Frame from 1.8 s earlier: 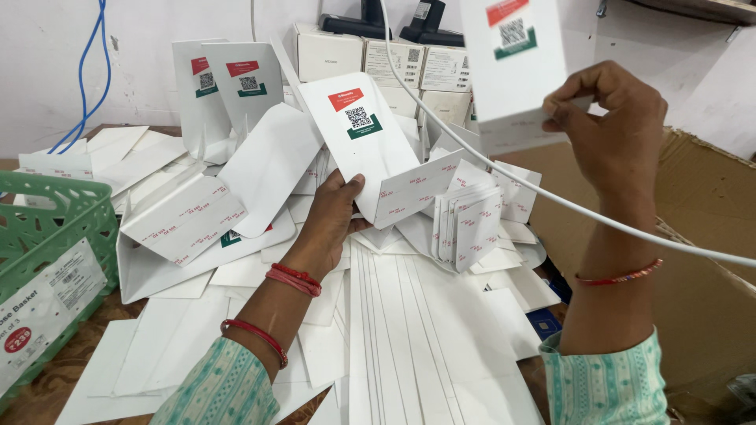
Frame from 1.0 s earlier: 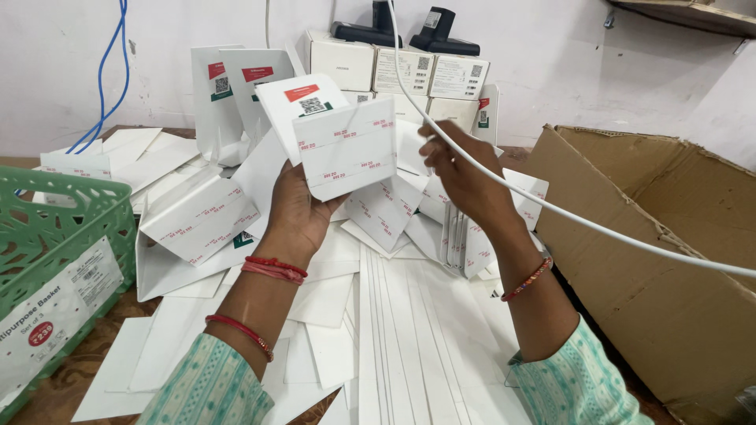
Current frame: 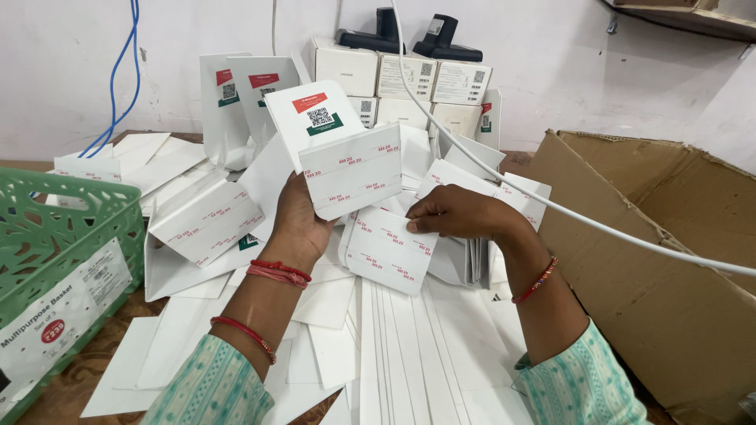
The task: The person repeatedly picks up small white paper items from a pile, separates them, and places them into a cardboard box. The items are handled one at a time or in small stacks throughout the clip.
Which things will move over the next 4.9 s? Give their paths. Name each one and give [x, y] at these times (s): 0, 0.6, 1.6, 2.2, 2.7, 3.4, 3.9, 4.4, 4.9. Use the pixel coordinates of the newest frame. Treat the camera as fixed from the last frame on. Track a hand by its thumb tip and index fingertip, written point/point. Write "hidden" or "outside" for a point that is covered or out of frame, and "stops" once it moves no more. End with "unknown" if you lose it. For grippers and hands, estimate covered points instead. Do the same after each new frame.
stack of white QR code stands: [340, 153] [354, 156] [361, 164] [385, 171] [398, 176] [370, 171] stops
white QR code stand: [455, 183] [452, 200] [466, 154] [396, 159] hidden hidden hidden hidden hidden
white QR code stand: hidden hidden [437, 210] hidden hidden [443, 211] [446, 195] [439, 221] [438, 224]
left hand: [315, 164]/[323, 153] [331, 167]/[335, 153] [336, 171]/[341, 162] [331, 160]/[350, 171] [364, 185]/[375, 171] [347, 181]/[352, 168] [347, 180]/[354, 168] [345, 181]/[348, 168] [343, 179]/[348, 164]
right hand: [412, 227]/[411, 226] [474, 187]/[479, 185] [499, 139]/[490, 145] [453, 135]/[413, 162] [497, 135]/[413, 168] [455, 193]/[458, 194] [466, 167]/[466, 179] [446, 196]/[444, 201] [436, 187]/[439, 204]

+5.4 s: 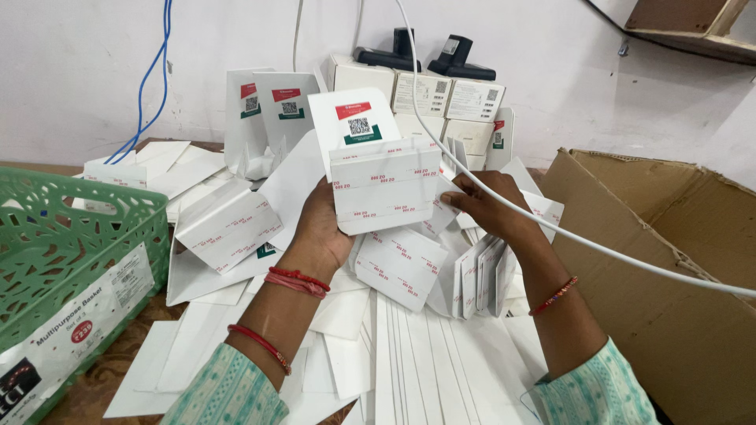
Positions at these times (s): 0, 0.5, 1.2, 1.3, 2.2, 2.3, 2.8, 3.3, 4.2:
stack of white QR code stands: [376, 165] [360, 155] [370, 162] [371, 162] [378, 168] [377, 167] [376, 169] [378, 169] [390, 183]
white QR code stand: [441, 213] [438, 217] [449, 219] [449, 218] [453, 225] [456, 219] [450, 245] [450, 245] [452, 233]
left hand: [345, 173]/[358, 163] [326, 158]/[341, 153] [343, 170]/[352, 160] [342, 170]/[352, 158] [349, 177]/[359, 166] [347, 173]/[359, 165] [349, 176]/[358, 163] [351, 180]/[360, 167] [363, 191]/[367, 179]
right hand: [444, 200]/[461, 203] [469, 201]/[468, 194] [474, 197]/[474, 192] [471, 204]/[469, 198] [465, 193]/[464, 201] [467, 186]/[469, 195] [460, 213]/[466, 219] [465, 226]/[470, 229] [466, 211]/[453, 209]

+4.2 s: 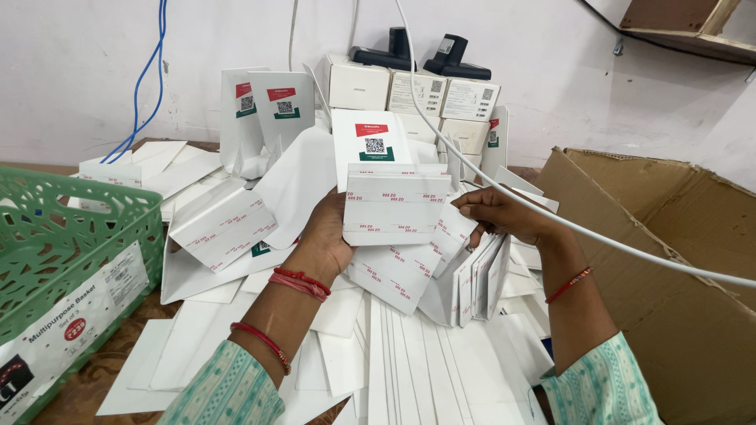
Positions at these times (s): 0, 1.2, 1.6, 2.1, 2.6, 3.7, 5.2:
stack of white QR code stands: [389, 184] [390, 187] [391, 188] [380, 181] [382, 181] [373, 170] [343, 165]
white QR code stand: [450, 234] [450, 239] [449, 236] [440, 211] [454, 172] [364, 123] hidden
nested bunch of white QR code stands: [480, 280] [480, 280] [480, 280] [480, 280] [480, 280] [480, 280] [479, 228]
left hand: [361, 192]/[365, 180] [364, 192]/[365, 177] [363, 193]/[364, 178] [347, 183]/[358, 177] [356, 188]/[362, 178] [355, 171]/[359, 161] [314, 167]/[330, 161]
right hand: [464, 212]/[451, 210] [467, 211]/[463, 216] [465, 209]/[469, 217] [440, 200]/[441, 210] [468, 172]/[471, 168] [447, 146]/[411, 159] [503, 144]/[489, 155]

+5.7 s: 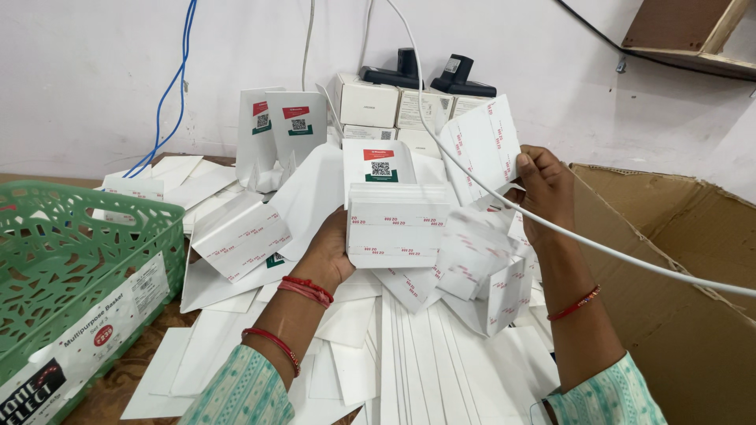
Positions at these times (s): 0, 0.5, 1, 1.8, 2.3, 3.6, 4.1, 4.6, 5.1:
stack of white QR code stands: [392, 209] [398, 214] [410, 204] outside outside hidden hidden hidden hidden
white QR code stand: [409, 283] [409, 283] [409, 283] [409, 283] [409, 283] [409, 283] [417, 264] [375, 278] [374, 275]
white QR code stand: [482, 149] [398, 182] hidden hidden hidden hidden hidden hidden hidden
nested bunch of white QR code stands: [484, 266] [484, 266] [484, 266] [484, 266] [484, 266] [484, 266] [470, 257] [454, 273] [454, 273]
white QR code stand: [506, 295] [506, 295] [506, 295] [506, 295] [506, 295] hidden [525, 302] [479, 332] [479, 332]
left hand: [364, 208]/[373, 199] [365, 197]/[378, 195] [384, 203]/[398, 198] [744, 305]/[722, 270] outside [541, 308]/[549, 281] [434, 296]/[387, 223] [451, 305]/[464, 266] [437, 322]/[455, 272]
right hand: [520, 152]/[507, 156] [449, 176]/[420, 187] [423, 212]/[426, 186] outside outside [521, 234]/[518, 219] [492, 218]/[485, 226] [461, 250]/[459, 260] [480, 240]/[480, 245]

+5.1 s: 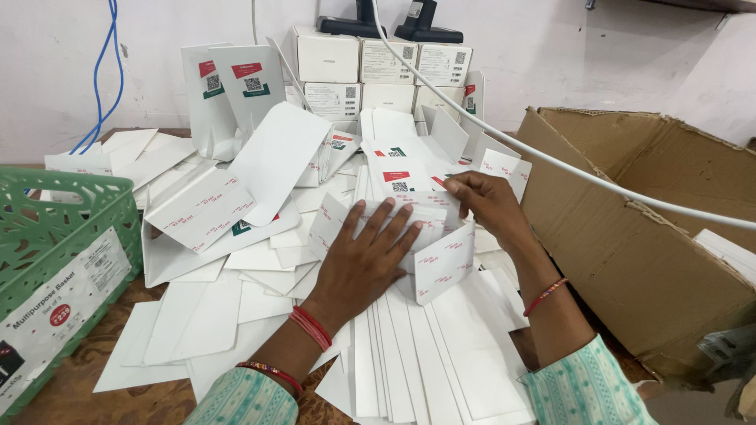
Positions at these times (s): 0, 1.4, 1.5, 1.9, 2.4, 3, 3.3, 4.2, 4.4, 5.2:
white QR code stand: [331, 230] [333, 256] stops
nested bunch of white QR code stands: [413, 222] [380, 232] [380, 232] [380, 232] [380, 232] hidden hidden [414, 226] [418, 227] [429, 239]
stack of white QR code stands: hidden [339, 151] [329, 156] [312, 160] [333, 165] [371, 177] [341, 191] [302, 168] [310, 165] [348, 177]
white QR code stand: hidden hidden hidden [443, 192] [438, 130] [362, 166] [341, 197] hidden hidden hidden
left hand: [404, 274]/[417, 222] [326, 186]/[336, 175] [324, 188]/[331, 180] [308, 190]/[320, 184] [313, 186]/[329, 183] [331, 186]/[353, 185] [323, 180]/[342, 180] [310, 196]/[318, 187] [315, 196]/[323, 188] [339, 202]/[354, 200]
right hand: [445, 190]/[446, 195] [406, 197]/[402, 175] [423, 188]/[425, 161] [435, 207]/[430, 212] [487, 158]/[481, 163] [452, 169]/[434, 160] [416, 200]/[410, 155] [442, 208]/[441, 211] [454, 209]/[448, 221] [452, 189]/[448, 190]

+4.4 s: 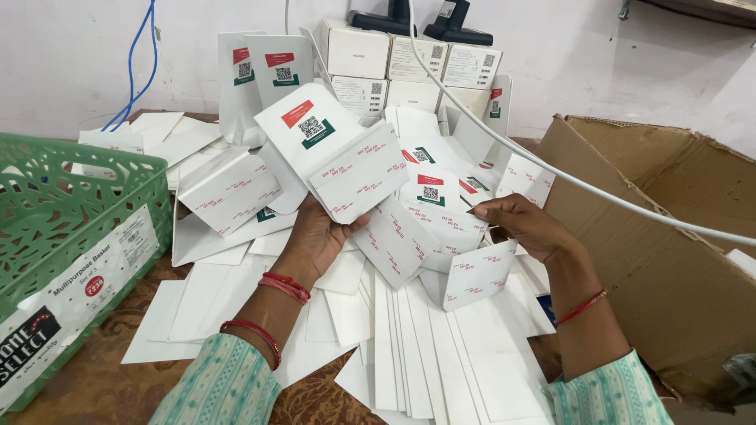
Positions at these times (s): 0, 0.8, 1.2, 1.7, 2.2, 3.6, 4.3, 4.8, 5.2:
white QR code stand: [393, 241] [393, 241] [393, 241] [393, 241] [393, 241] [393, 241] [393, 241] [393, 241] [396, 258]
nested bunch of white QR code stands: [442, 224] [451, 237] [451, 237] hidden hidden hidden hidden hidden hidden
stack of white QR code stands: [338, 156] [376, 170] [386, 172] [404, 183] [402, 179] [383, 183] [394, 189] [388, 190] [364, 179]
white QR code stand: hidden [460, 184] [476, 121] [407, 150] hidden hidden hidden hidden hidden
white QR code stand: hidden hidden hidden hidden hidden [453, 125] [416, 151] hidden hidden
left hand: [342, 187]/[349, 179] [366, 194]/[379, 193] [378, 203]/[381, 191] [355, 177]/[394, 183] [383, 197]/[406, 189] [359, 194]/[381, 196] [351, 184]/[384, 192] [364, 205]/[375, 197] [337, 196]/[356, 195]
right hand: [476, 208]/[469, 221] [477, 188]/[471, 189] [532, 155]/[517, 146] [477, 179]/[448, 164] [440, 204]/[439, 164] [476, 182]/[488, 144] [455, 192]/[449, 159] [446, 212]/[437, 182] [445, 255]/[469, 264]

